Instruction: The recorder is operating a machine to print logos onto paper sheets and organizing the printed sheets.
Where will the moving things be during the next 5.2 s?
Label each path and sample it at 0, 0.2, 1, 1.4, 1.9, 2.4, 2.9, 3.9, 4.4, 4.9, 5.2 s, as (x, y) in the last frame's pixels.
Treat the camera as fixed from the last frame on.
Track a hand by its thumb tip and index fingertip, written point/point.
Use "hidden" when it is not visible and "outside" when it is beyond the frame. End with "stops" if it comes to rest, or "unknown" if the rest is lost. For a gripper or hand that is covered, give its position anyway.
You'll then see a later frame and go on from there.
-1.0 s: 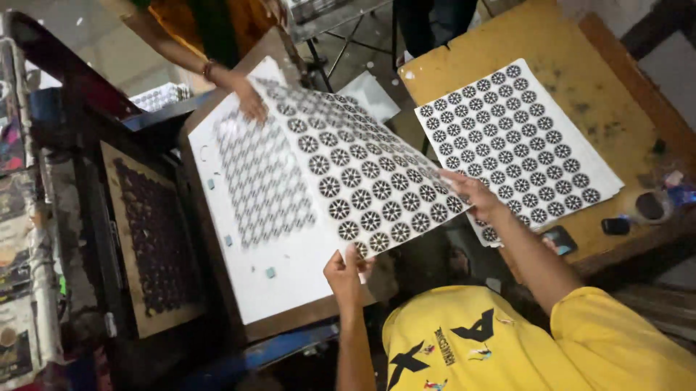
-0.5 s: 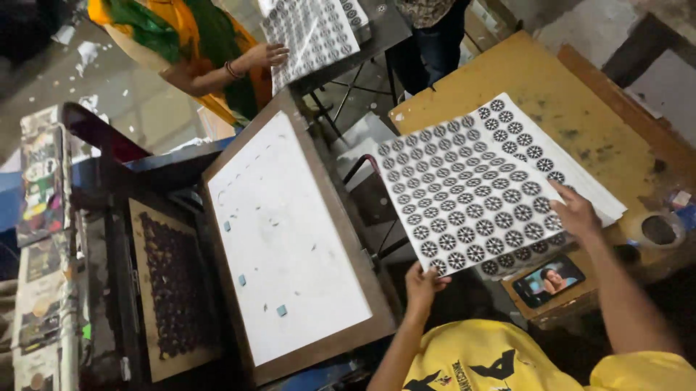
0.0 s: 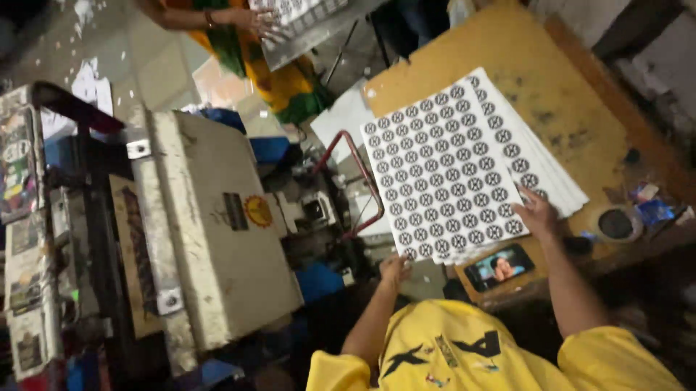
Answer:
white sheet printed with black wheel logos: (440, 174) (444, 186) (396, 183) (272, 168) (264, 200) hidden hidden (261, 22) stops
white sheet printed with black wheel logos: (509, 141) (509, 141) (509, 141) (509, 141) (509, 141) (509, 141) (467, 173) (268, 188) (232, 210) hidden hidden
left hand: (408, 255)/(409, 258) (408, 253)/(405, 257) (346, 222)/(351, 215) (244, 257)/(251, 260) (240, 277)/(237, 282) (313, 275)/(317, 271) (431, 271)/(439, 270) (250, 267)/(256, 269) (228, 282)/(227, 285) (316, 286)/(319, 280) (412, 274)/(413, 273)
right hand: (511, 215)/(517, 195) (513, 217)/(519, 196) (454, 220)/(445, 222) (325, 191)/(320, 179) (289, 223)/(282, 211) (419, 238)/(426, 205) (422, 242)/(421, 220) (336, 204)/(331, 190) (277, 229)/(273, 220) (415, 235)/(420, 204) (430, 243)/(427, 214)

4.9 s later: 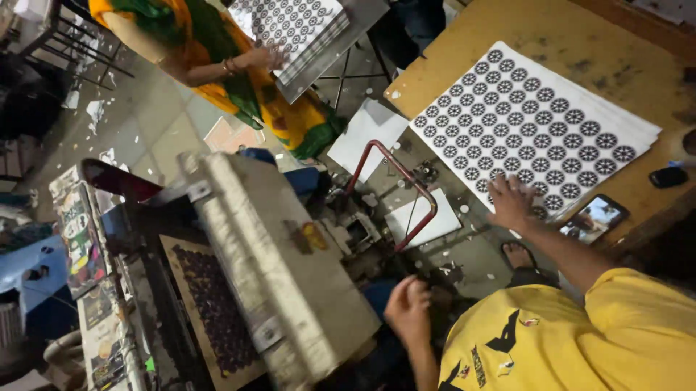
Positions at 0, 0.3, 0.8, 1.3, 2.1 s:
white sheet printed with black wheel logos: (524, 136) (524, 136) (525, 149) (465, 168) (493, 168)
left hand: (415, 290)/(415, 284) (502, 259)/(501, 258) (516, 228)/(513, 224) (455, 221)/(447, 207) (480, 248)/(475, 240)
right hand: (492, 218)/(487, 186) (506, 224)/(494, 196) (532, 210)/(531, 191) (559, 191)/(548, 179) (586, 165)/(584, 143)

